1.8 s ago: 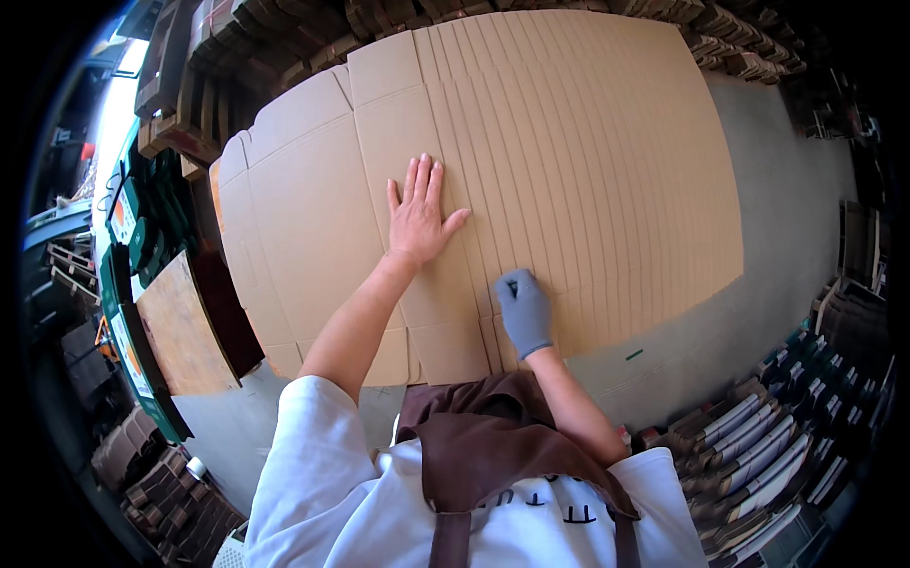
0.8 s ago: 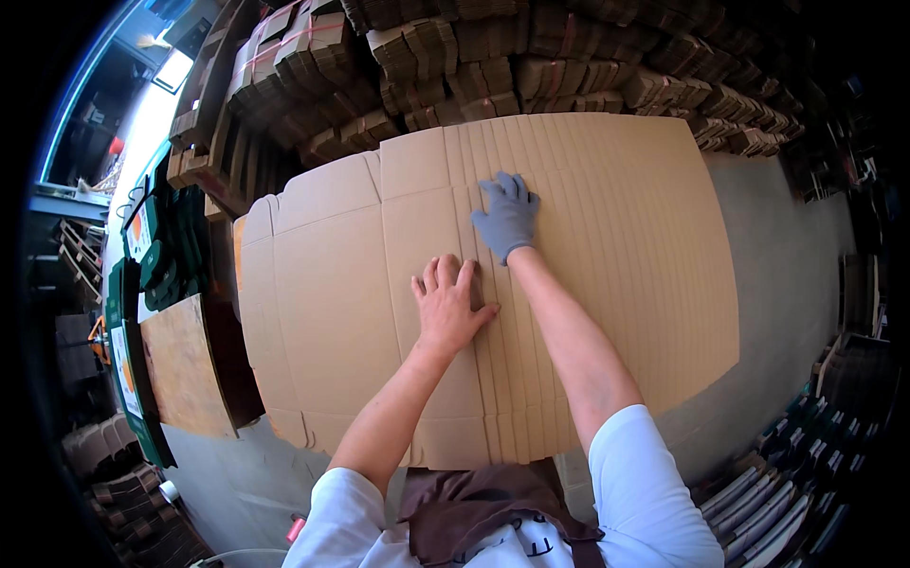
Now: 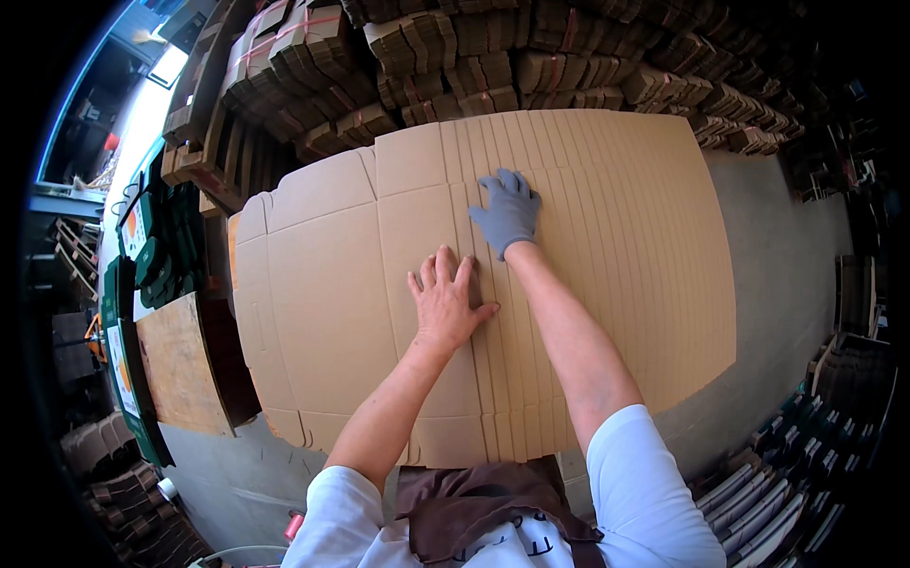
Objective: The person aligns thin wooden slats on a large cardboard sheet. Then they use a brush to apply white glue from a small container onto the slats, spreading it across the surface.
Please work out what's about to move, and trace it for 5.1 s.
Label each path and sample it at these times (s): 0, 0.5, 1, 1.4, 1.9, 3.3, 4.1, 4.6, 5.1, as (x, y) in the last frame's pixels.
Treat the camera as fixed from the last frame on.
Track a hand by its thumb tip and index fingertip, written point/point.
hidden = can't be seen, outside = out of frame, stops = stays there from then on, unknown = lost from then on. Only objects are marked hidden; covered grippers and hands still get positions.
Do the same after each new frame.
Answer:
wooden-handled glue brush: hidden hidden hidden hidden hidden (440, 327) (442, 383) (467, 402) (514, 478)
small pale cardboard scrap: hidden hidden hidden hidden hidden hidden (498, 389) (500, 389) (452, 337)
left hand: (492, 310)/(466, 259) (490, 309)/(466, 258) (486, 304)/(467, 253) (474, 308)/(463, 250) (466, 299)/(450, 241) (439, 346)/(428, 340) (478, 413)/(476, 410) (481, 394)/(482, 394) (446, 335)/(441, 333)
right hand: (475, 210)/(485, 183) (476, 209)/(485, 183) (485, 208)/(496, 183) (531, 389)/(540, 371) (533, 452)/(543, 436) (522, 440)/(522, 436) (486, 404)/(483, 404) (508, 417)/(500, 421) (536, 468)/(525, 472)

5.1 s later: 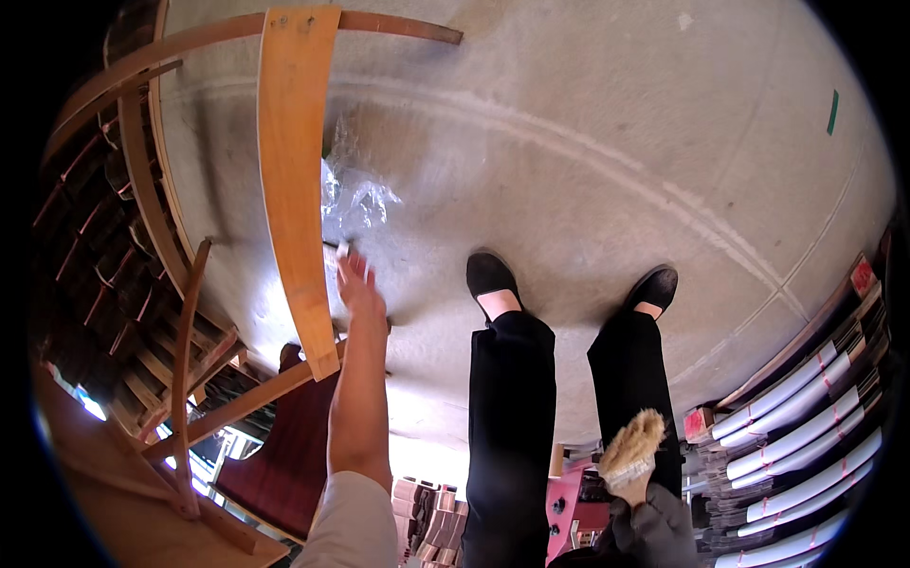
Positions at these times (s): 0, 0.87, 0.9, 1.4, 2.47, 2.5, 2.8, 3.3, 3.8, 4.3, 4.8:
wooden-handled glue brush: (631, 469) (642, 381) (651, 372) hidden hidden hidden hidden hidden hidden hidden hidden
green glue bowl with clear plastic wrap: (338, 187) (428, 212) (452, 226) hidden hidden hidden hidden hidden hidden hidden hidden
left hand: (335, 260)/(344, 253) (428, 248)/(443, 258) (447, 264)/(465, 276) unknown
right hand: (637, 503)/(616, 506) (673, 446)/(651, 429) (678, 440)/(660, 422) unknown

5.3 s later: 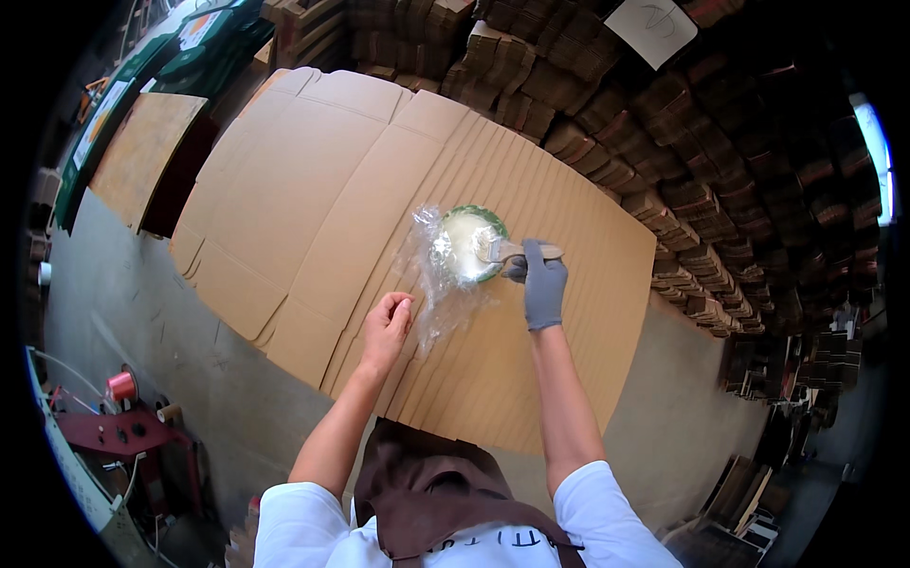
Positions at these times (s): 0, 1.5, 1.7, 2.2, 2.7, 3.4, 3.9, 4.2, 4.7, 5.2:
wooden-handled glue brush: (509, 250) (623, 294) (585, 259) (579, 303) (565, 379) (622, 373) (578, 330) (582, 366) (493, 260) (502, 258)
left hand: (409, 300)/(413, 301) (502, 379)/(517, 349) (498, 379)/(513, 349) (497, 377)/(512, 347) (490, 376)/(512, 346) (476, 373)/(496, 344) (478, 376)/(497, 347) (483, 378)/(499, 348) (499, 378)/(507, 352) (504, 381)/(515, 353)
right hand: (534, 245)/(525, 247) (626, 294)/(617, 296) (592, 258)/(584, 262) (597, 307)/(590, 306) (559, 395)/(561, 387) (599, 385)/(599, 377) (593, 352)/(594, 344) (592, 384)/(593, 374) (500, 289)/(490, 265) (515, 264)/(510, 253)

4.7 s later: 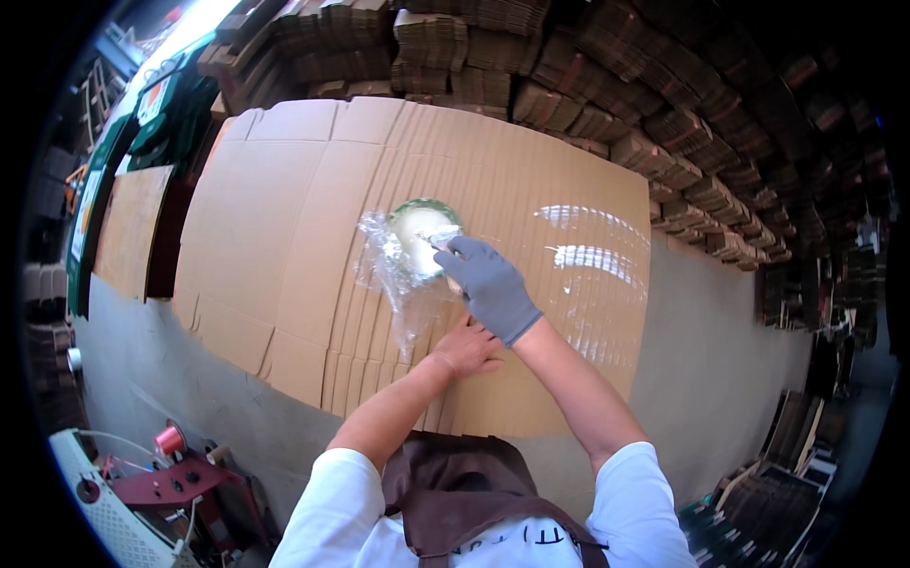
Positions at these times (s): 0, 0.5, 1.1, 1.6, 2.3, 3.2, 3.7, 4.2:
wooden-handled glue brush: (445, 250) (464, 244) (473, 242) (507, 300) (570, 215) (587, 376) (605, 362) (489, 292)
left hand: (499, 364)/(505, 336) (505, 366)/(511, 335) (498, 358)/(502, 334) (470, 368)/(474, 348) (471, 372)/(474, 352) (466, 364)/(469, 344) (461, 345)/(467, 325) (453, 350)/(463, 322)
right hand: (460, 278)/(442, 256) (478, 246)/(472, 237) (511, 265)/(496, 257) (511, 325)/(511, 306) (555, 231)/(554, 217) (561, 393)/(561, 390) (612, 380)/(612, 373) (478, 316)/(478, 306)

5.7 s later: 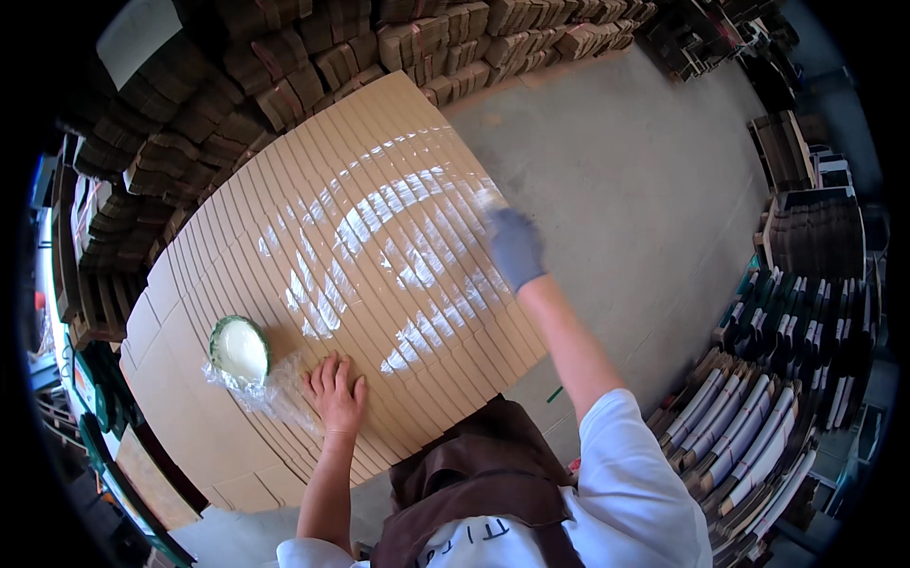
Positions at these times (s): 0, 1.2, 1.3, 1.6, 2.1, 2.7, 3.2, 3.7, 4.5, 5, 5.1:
wooden-handled glue brush: (493, 206) (549, 265) (543, 266) (536, 230) (462, 186) (385, 190) (434, 121) (439, 120) (476, 148) (485, 185) (501, 183)
right hand: (491, 229)/(487, 225) (563, 282)/(551, 271) (561, 280)/(551, 268) (538, 253)/(529, 239) (474, 211)/(467, 205) (406, 186)/(404, 184) (439, 134)/(435, 131) (441, 126)/(437, 122) (478, 153)/(475, 151) (495, 187)/(493, 185) (508, 185)/(505, 184)

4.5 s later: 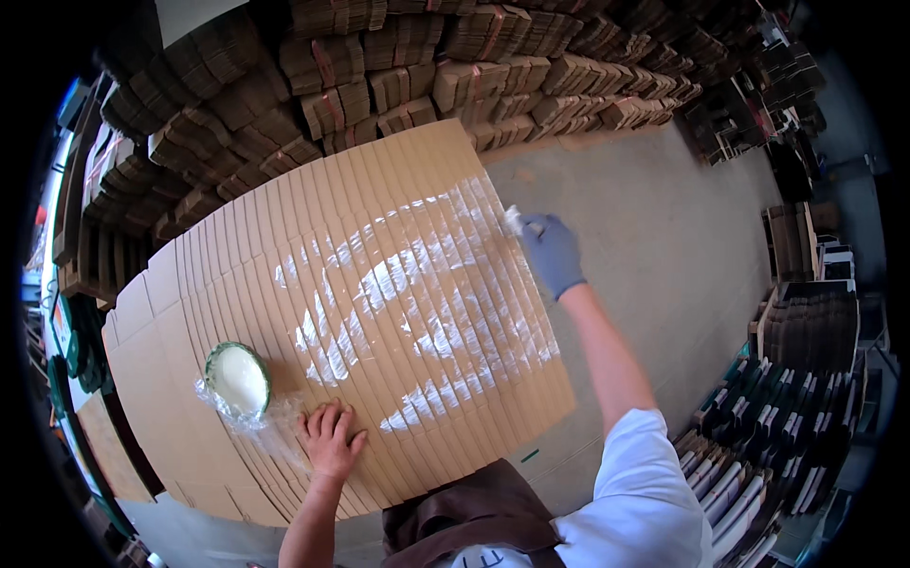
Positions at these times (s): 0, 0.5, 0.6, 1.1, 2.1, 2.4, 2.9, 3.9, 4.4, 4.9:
wooden-handled glue brush: (522, 223) (522, 263) (537, 263) (560, 304) (406, 437) (483, 319) (384, 368) (438, 209) (498, 246) (418, 329)
right hand: (523, 229)/(520, 225) (532, 268)/(530, 263) (544, 267)/(541, 264) (557, 310)/(554, 304) (419, 457)/(410, 449) (467, 362)/(464, 354) (413, 377)/(403, 369) (429, 237)/(428, 237) (489, 271)/(483, 261) (397, 361)/(399, 352)

